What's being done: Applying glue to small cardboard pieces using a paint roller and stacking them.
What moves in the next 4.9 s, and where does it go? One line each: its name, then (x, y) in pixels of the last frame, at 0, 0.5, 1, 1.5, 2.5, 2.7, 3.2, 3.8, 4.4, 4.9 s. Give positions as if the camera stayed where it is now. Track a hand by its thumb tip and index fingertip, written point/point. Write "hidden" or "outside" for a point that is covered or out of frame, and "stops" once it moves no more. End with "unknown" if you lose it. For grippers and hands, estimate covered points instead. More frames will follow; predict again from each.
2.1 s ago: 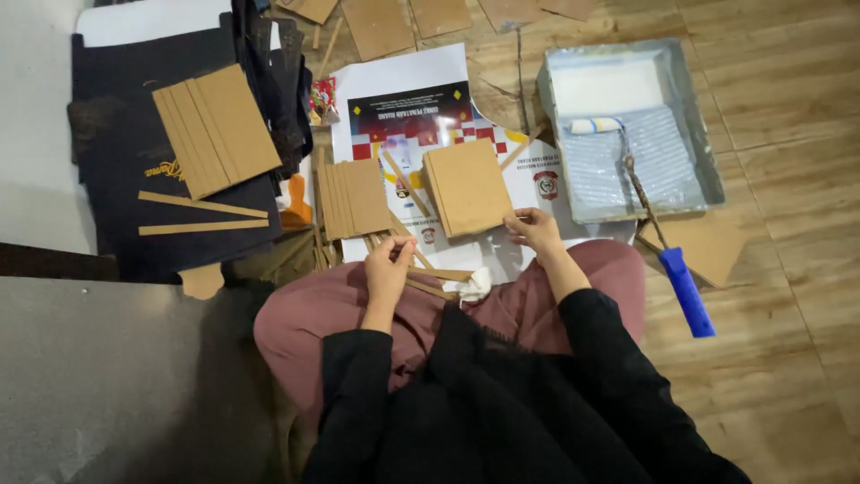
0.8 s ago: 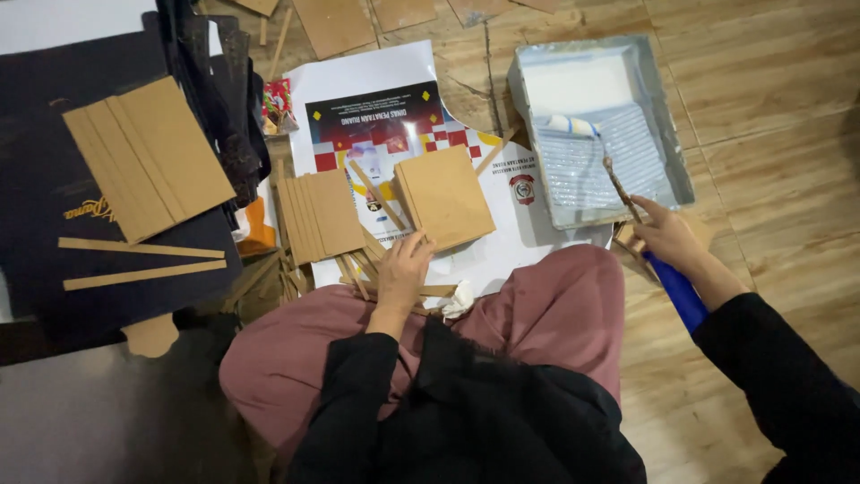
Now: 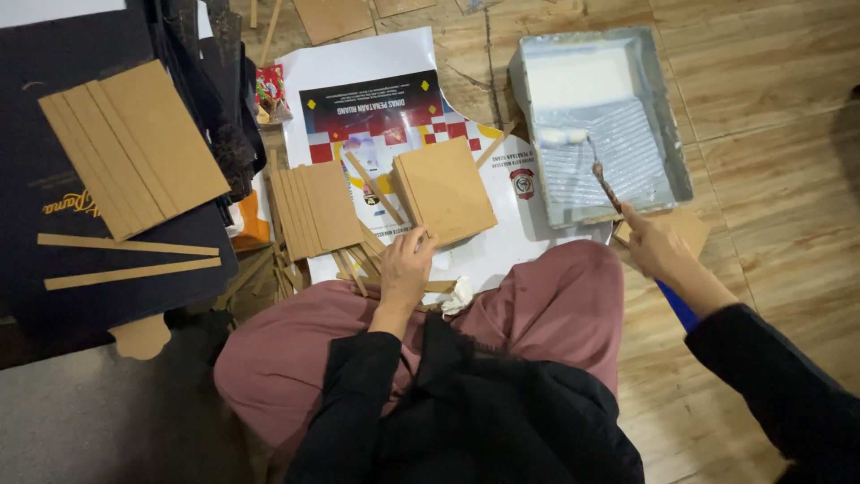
paint roller with blue handle: (615, 202) (634, 224) (534, 272) (488, 221) (495, 222) (504, 267) (554, 300) (518, 190) (553, 313) (494, 249)
left hand: (432, 250)/(434, 240) (422, 253)/(433, 242) (431, 260)/(433, 250) (429, 261)/(431, 248) (437, 285)/(432, 281) (433, 285)/(428, 284) (420, 283)/(420, 284) (419, 279)/(414, 279) stops
right hand: (631, 238)/(622, 207) (649, 267)/(632, 228) (570, 323)/(545, 284) (516, 270)/(497, 231) (519, 279)/(505, 233) (538, 324)/(515, 281) (593, 364)/(570, 314) (539, 231)/(522, 195) (595, 373)/(572, 328) (529, 300)/(504, 256)

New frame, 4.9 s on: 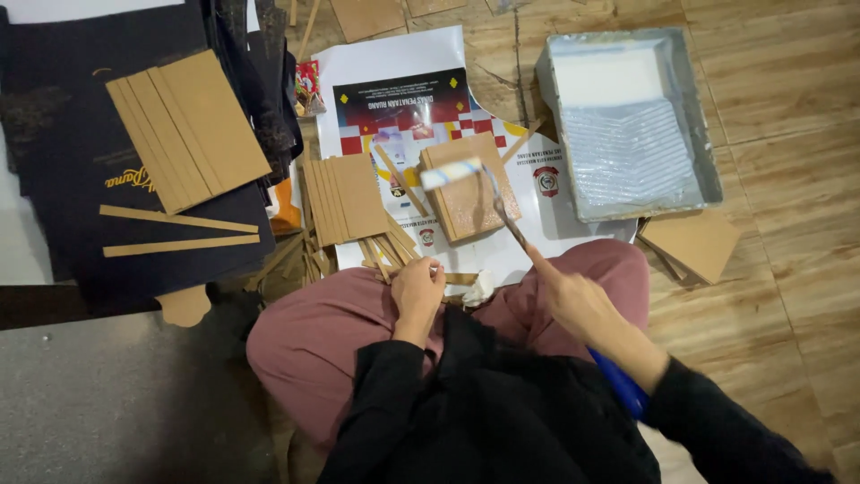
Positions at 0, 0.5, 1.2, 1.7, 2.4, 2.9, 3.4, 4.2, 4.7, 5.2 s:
paint roller with blue handle: (519, 238) (517, 250) (551, 262) (552, 188) (685, 218) (670, 202) stops
small brown cardboard rectangle: (473, 187) (473, 187) (473, 187) (473, 187) (473, 187) (473, 187) (473, 187) (470, 180) (446, 125) (395, 77)
left hand: (440, 268)/(438, 268) (439, 267)/(437, 267) (438, 268)/(435, 268) (437, 268)/(434, 267) (438, 268)/(437, 264) (451, 261)/(447, 238) (458, 266)/(451, 229) (454, 262)/(445, 229) (438, 241)/(422, 217) (431, 243)/(415, 223)
right hand: (553, 289)/(529, 246) (550, 305)/(531, 261) (587, 321)/(564, 275) (577, 236)/(560, 192) (698, 276)/(697, 231) (658, 226)/(690, 189) (540, 213)/(530, 204) (524, 215)/(520, 210) (503, 154)/(500, 149) (513, 107)/(514, 97)

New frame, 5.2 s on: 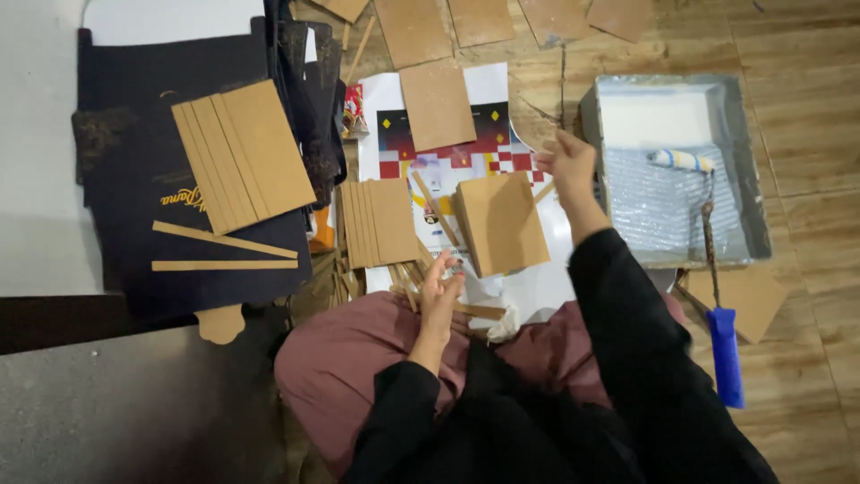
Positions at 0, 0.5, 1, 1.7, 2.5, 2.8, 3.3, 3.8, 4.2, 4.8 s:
paint roller with blue handle: (711, 251) (712, 255) (717, 258) (586, 323) (589, 328) (570, 261) (589, 337) (551, 286) (545, 272) (566, 325)
left hand: (461, 274)/(446, 251) (473, 281)/(468, 261) (481, 288)/(474, 264) (481, 275)/(477, 276) (480, 277)/(478, 287) (481, 275)/(478, 285) (481, 278)/(479, 289) (481, 278)/(478, 281) (478, 276)/(479, 290) (415, 274)/(430, 262)
right hand: (555, 143)/(556, 133) (693, 292)/(731, 274) (712, 316)/(722, 275) (612, 405)/(606, 362) (617, 410)/(608, 354) (596, 325)/(589, 275) (632, 431)/(613, 367) (592, 364)/(572, 314) (571, 339)/(565, 296) (605, 412)/(590, 353)

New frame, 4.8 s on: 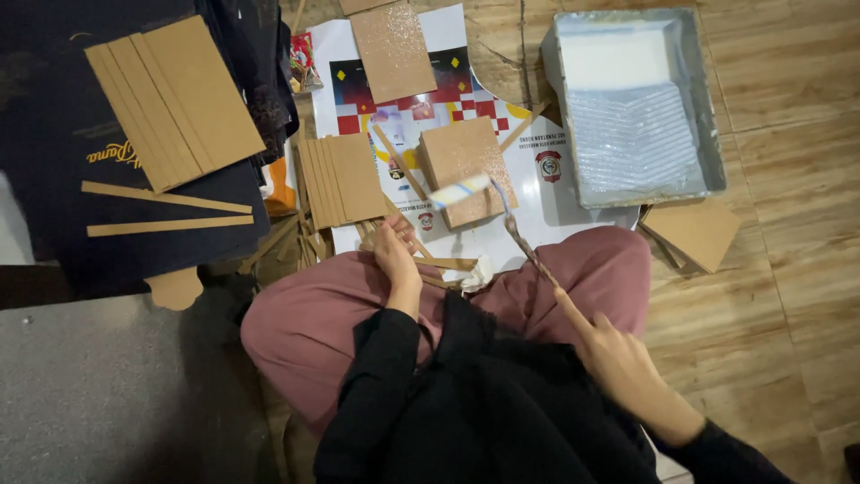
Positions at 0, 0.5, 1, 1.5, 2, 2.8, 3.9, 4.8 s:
paint roller with blue handle: (537, 263) (574, 293) (578, 298) (543, 190) (668, 196) (665, 191) (665, 191) hidden
small brown cardboard rectangle: (469, 171) (469, 171) (469, 171) (469, 171) (469, 171) (467, 169) (472, 165) (462, 18)
left hand: (384, 229)/(399, 217) (380, 229)/(395, 220) (383, 228)/(399, 219) (408, 226)/(411, 218) (446, 228)/(437, 209) (452, 229)/(441, 206) (453, 237)/(441, 205) (447, 225)/(427, 198)
right hand: (579, 344)/(562, 289) (614, 381)/(599, 327) (618, 388)/(606, 332) (567, 255)/(557, 210) (662, 251)/(681, 214) (522, 203)/(514, 195) (524, 199)/(522, 193) (615, 76)/(620, 66)

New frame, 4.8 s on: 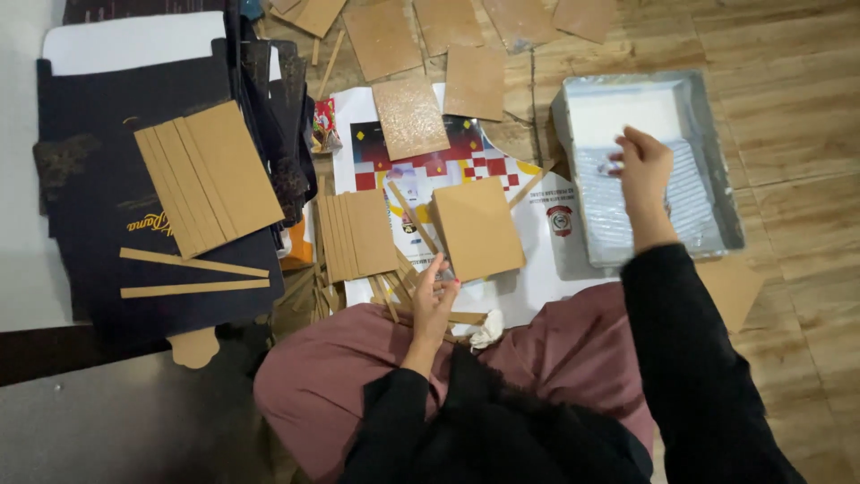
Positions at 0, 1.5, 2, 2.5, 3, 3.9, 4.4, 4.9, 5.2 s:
paint roller with blue handle: hidden (671, 280) (655, 212) (720, 307) (574, 310) (549, 325) (507, 243) (567, 350) (577, 317)
left hand: (457, 282)/(438, 254) (462, 293)/(457, 270) (463, 296)/(456, 270) (463, 296)/(457, 272) (461, 284)/(457, 280) (439, 285)/(438, 273) (401, 273)/(408, 273) (397, 279)/(409, 273) (452, 278)/(449, 275)
right hand: (623, 140)/(628, 130) (709, 325)/(679, 284) (684, 248)/(660, 216) (758, 348)/(732, 309) (609, 363)/(587, 324) (591, 392)/(565, 338) (544, 300)/(519, 252) (613, 425)/(586, 364) (608, 389)/(589, 330)

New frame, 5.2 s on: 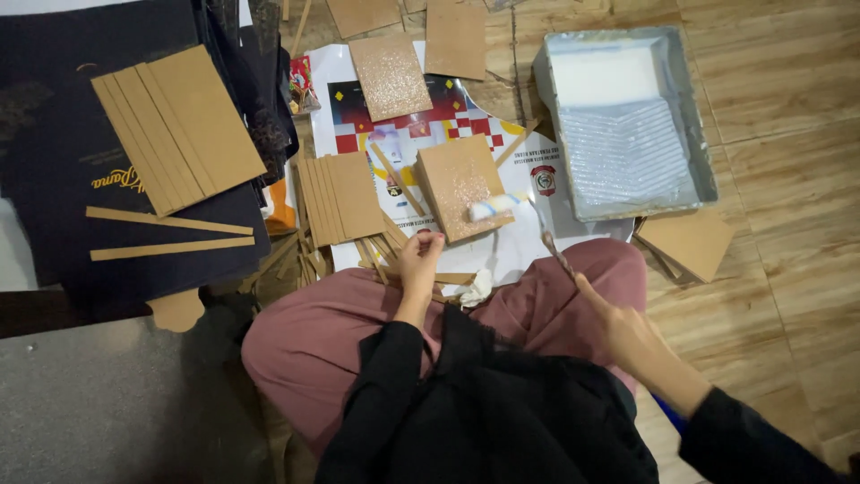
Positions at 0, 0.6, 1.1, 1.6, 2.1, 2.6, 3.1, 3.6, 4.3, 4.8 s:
paint roller with blue handle: (564, 265) (552, 229) (535, 196) (565, 276) (565, 293) (545, 295) (529, 281) (484, 197) (577, 279) (661, 209)
left hand: (439, 236)/(437, 234) (449, 240)/(445, 240) (451, 241)/(447, 240) (448, 240)/(446, 246) (394, 236)/(407, 229) (375, 237)/(401, 227) (364, 242)/(388, 230) (358, 242)/(385, 228) (393, 237)/(400, 228) (445, 239)/(439, 224)
right hand: (596, 331)/(576, 277) (587, 286)/(563, 241) (566, 243)/(543, 205) (606, 342)/(579, 285) (609, 361)/(581, 308) (597, 362)/(565, 309) (587, 352)/(549, 297) (513, 240)/(497, 207) (628, 341)/(623, 318) (681, 239)/(675, 219)

